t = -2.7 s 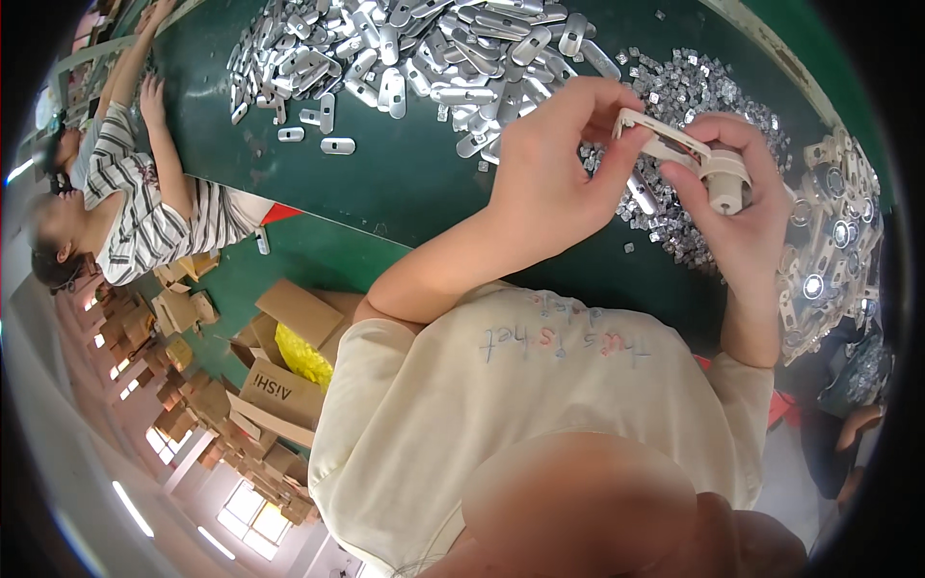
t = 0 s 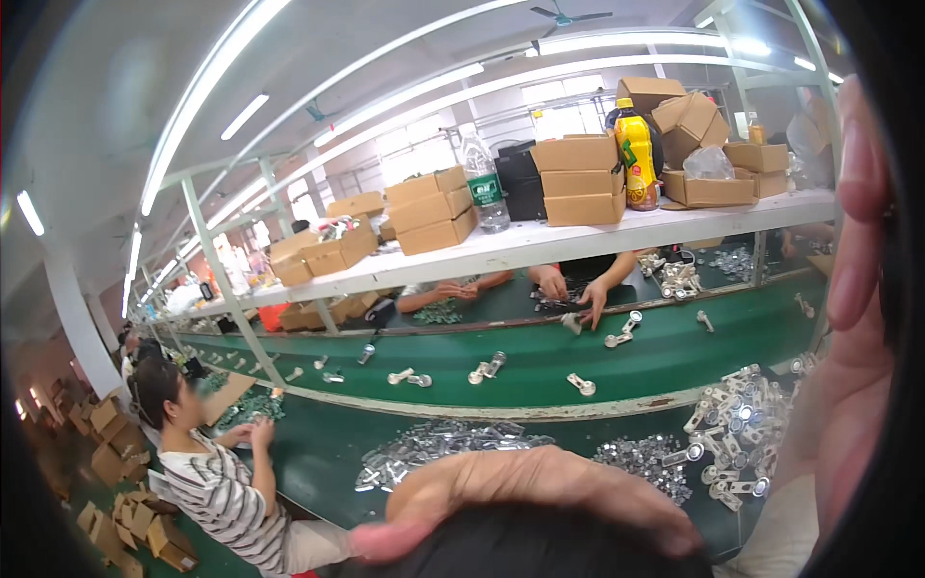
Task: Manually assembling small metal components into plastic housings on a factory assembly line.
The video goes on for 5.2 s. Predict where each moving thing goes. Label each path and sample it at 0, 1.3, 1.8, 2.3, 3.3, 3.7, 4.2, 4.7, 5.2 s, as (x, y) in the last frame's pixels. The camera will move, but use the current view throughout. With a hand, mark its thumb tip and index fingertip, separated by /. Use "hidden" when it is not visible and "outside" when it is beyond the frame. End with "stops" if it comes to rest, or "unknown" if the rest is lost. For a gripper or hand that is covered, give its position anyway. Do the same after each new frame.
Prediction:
oblong silver metal plate: hidden hidden hidden hidden hidden hidden (575, 477) (582, 501) (581, 499)
small square silver button: hidden hidden hidden hidden hidden hidden (612, 485) (600, 503) hidden
left hand: (308, 510)/(447, 560) outside (320, 546)/(332, 539) outside (554, 535)/(565, 528) (566, 492)/(570, 488) (572, 486)/(577, 470) (575, 506)/(583, 494) (576, 509)/(578, 496)

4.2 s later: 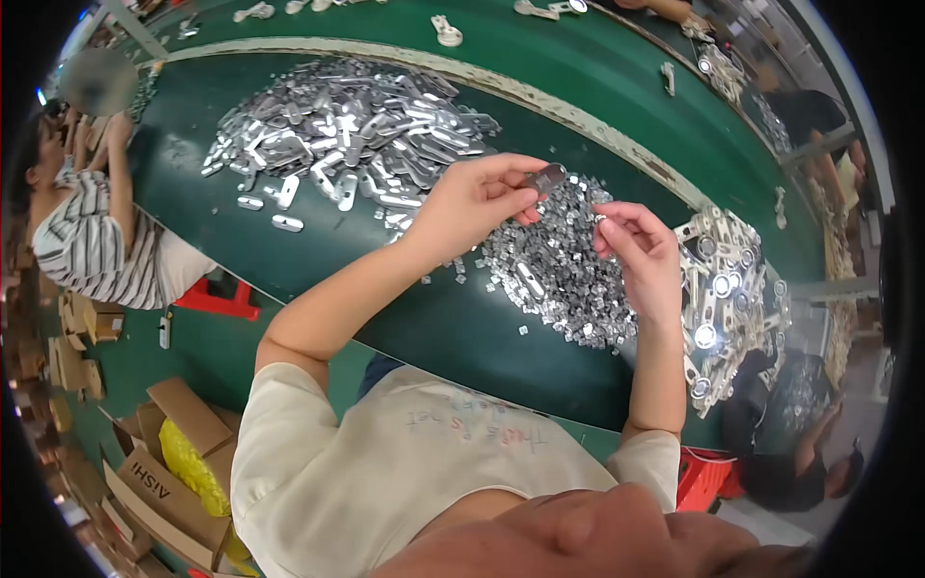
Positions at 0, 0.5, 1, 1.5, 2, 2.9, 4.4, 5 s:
white plastic housing: (668, 78) (668, 78) (668, 78) (668, 78) (639, 120) (568, 216) (618, 125) (602, 88)
oblong silver metal plate: (542, 181) (555, 234) (536, 221) (543, 226) (539, 226) (546, 225) hidden hidden
small square silver button: (598, 218) (586, 252) hidden hidden hidden hidden hidden hidden
left hand: (536, 197)/(546, 169) (544, 242)/(557, 222) (527, 236)/(530, 213) (533, 242)/(536, 217) (528, 242)/(531, 216) (543, 240)/(544, 215) (522, 168)/(497, 138) (482, 155)/(482, 145)
right hand: (604, 226)/(597, 208) (588, 264)/(593, 227) (585, 248)/(587, 238) (624, 75)/(636, 70) (642, 107)/(644, 106) (592, 265)/(608, 229) (618, 121)/(628, 126) (594, 255)/(597, 245)

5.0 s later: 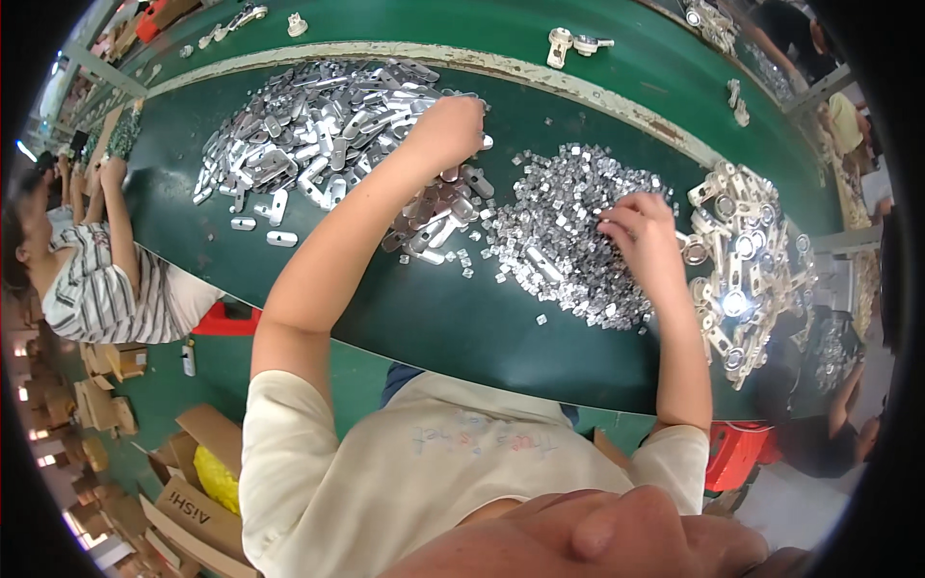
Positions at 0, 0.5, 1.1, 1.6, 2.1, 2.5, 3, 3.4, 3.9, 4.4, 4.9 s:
oblong silver metal plate: hidden (518, 181) (558, 239) (567, 244) (569, 309) (581, 294) (559, 255) (555, 252) (561, 117) (454, 149) (418, 184)
white housing with silver plate: (689, 247) (689, 247) (689, 247) (689, 247) (689, 247) (689, 247) (679, 248) (709, 244) (532, 262) (620, 216) (532, 48)
small square silver button: hidden hidden hidden (602, 260) (576, 310) hidden hidden hidden (565, 116) (457, 148) hidden
left hand: (474, 136)/(471, 125) (518, 159)/(518, 159) (549, 251)/(553, 225) (555, 261)/(557, 229) (545, 332)/(560, 288) (557, 311)/(577, 275) (547, 270)/(550, 237) (544, 264)/(545, 236) (564, 132)/(548, 107) (453, 163)/(441, 138) (416, 201)/(404, 175)
right hand: (609, 227)/(610, 216) (618, 241)/(623, 217) (617, 229)/(614, 212) (608, 271)/(605, 233) (616, 329)/(625, 307) (600, 333)/(605, 305) (694, 269)/(704, 232) (698, 260)/(719, 250) (547, 244)/(502, 253) (658, 228)/(629, 221) (510, 60)/(534, 45)

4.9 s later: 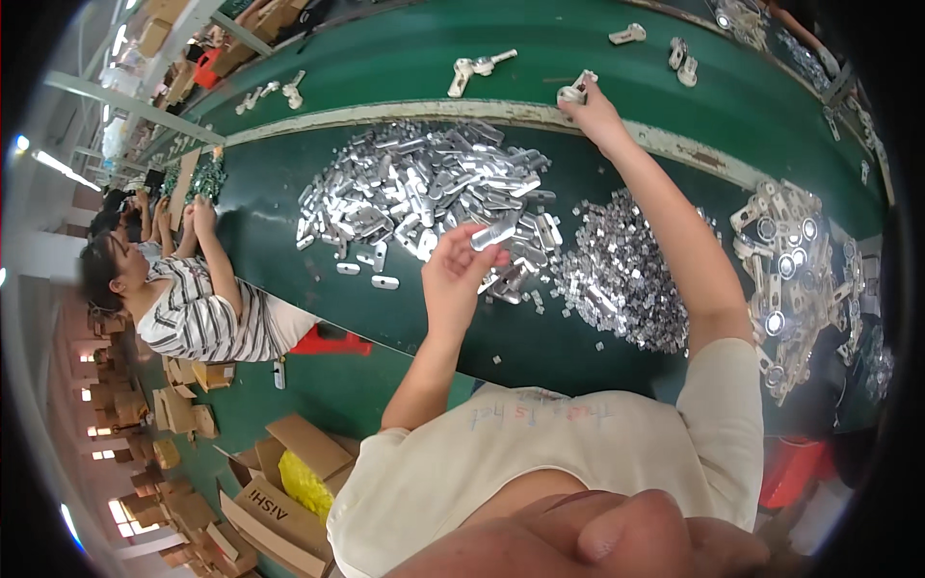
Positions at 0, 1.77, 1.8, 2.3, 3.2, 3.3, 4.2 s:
oblong silver metal plate: (493, 234) (566, 243) (570, 237) hidden hidden hidden hidden
white housing with silver plate: (577, 90) (535, 35) (535, 35) hidden hidden hidden hidden
white plastic housing: hidden (664, 106) (676, 125) (622, 254) (608, 269) (606, 253) (638, 95)
left hand: (492, 248)/(481, 227) (562, 258)/(560, 234) (566, 254)/(564, 229) (593, 273)/(605, 233) (586, 262)/(589, 253) (586, 257)/(582, 242) (553, 210)/(555, 199)
right hand: (559, 105)/(579, 84) (691, 109)/(664, 103) (694, 123)/(667, 120) (636, 279)/(641, 237) (613, 279)/(622, 261) (614, 262)/(617, 243) (605, 204)/(608, 197)

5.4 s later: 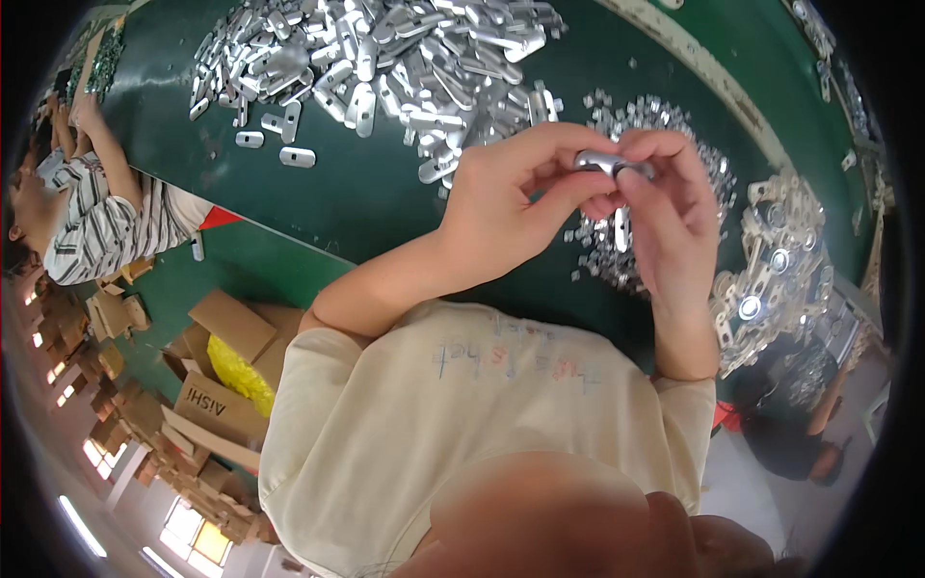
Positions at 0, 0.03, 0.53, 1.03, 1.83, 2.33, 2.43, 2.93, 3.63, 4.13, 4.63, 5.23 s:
oblong silver metal plate: (613, 165) (606, 155) (556, 110) (566, 125) hidden hidden hidden hidden hidden hidden hidden hidden
white plastic housing: hidden hidden hidden outside (644, 259) (636, 252) (641, 248) (629, 183) (723, 40) hidden hidden hidden
oblong silver metal plate: hidden hidden hidden hidden hidden hidden hidden hidden (562, 119) (594, 170) (593, 161) (637, 212)
oblong silver metal plate: hidden hidden hidden hidden hidden hidden hidden hidden hidden (597, 139) (550, 116) (550, 116)
small square silver button: hidden hidden hidden hidden hidden hidden hidden hidden hidden hidden (692, 206) (662, 234)
left hand: (589, 177)/(606, 143) (585, 173)/(598, 137) (551, 129)/(551, 99) (553, 148)/(557, 116) (584, 237)/(618, 199) (604, 244)/(619, 207) (605, 233)/(615, 206) (603, 187)/(585, 160) (553, 129)/(553, 125) (584, 177)/(599, 157) (587, 173)/(589, 143) (625, 215)/(634, 198)
right hand: (625, 182)/(630, 139) (619, 177)/(618, 131) outside unknown

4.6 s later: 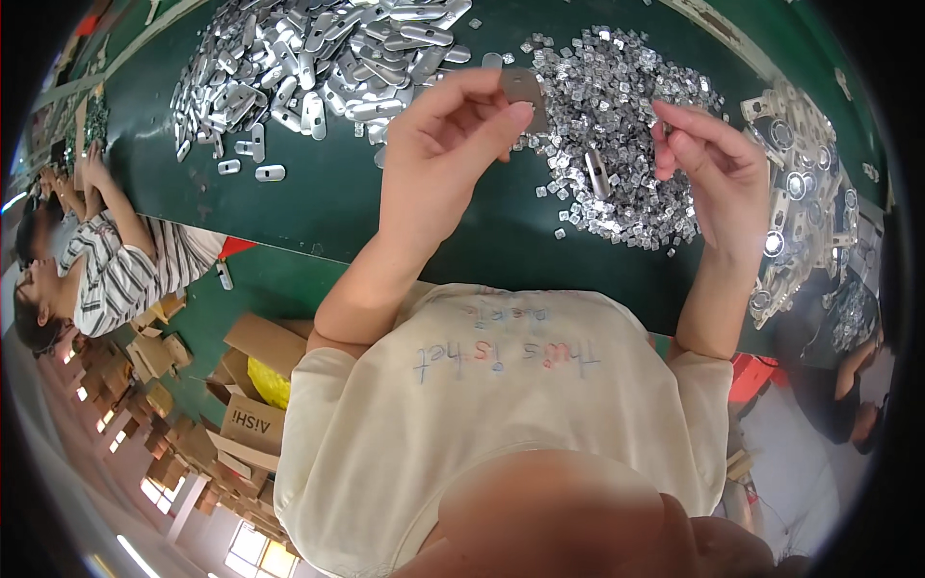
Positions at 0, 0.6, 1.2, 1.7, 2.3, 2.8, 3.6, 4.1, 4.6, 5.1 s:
oblong silver metal plate: (525, 101) (592, 145) (598, 160) (464, 67) (489, 85) (481, 78) (515, 127) (571, 142) hidden hidden
white plastic housing: hidden hidden hidden outside outside outside (791, 150) (755, 163) (601, 236) (588, 215)
small square silver button: (663, 126) (630, 165) hidden hidden hidden hidden hidden hidden hidden hidden
left hand: (520, 116)/(517, 84) (577, 151)/(585, 130) (587, 179)/(602, 141) (465, 86)/(454, 63) (499, 102)/(484, 72) (484, 98)/(471, 70) (504, 144)/(508, 110) (558, 157)/(566, 119) (558, 199)/(584, 164) (567, 215)/(593, 169)
right hand: (674, 142)/(660, 109) (635, 177)/(639, 146) (622, 168)/(626, 138) outside outside outside (764, 139)/(786, 117) (788, 148)/(758, 103) (615, 232)/(657, 195) (611, 221)/(650, 186)

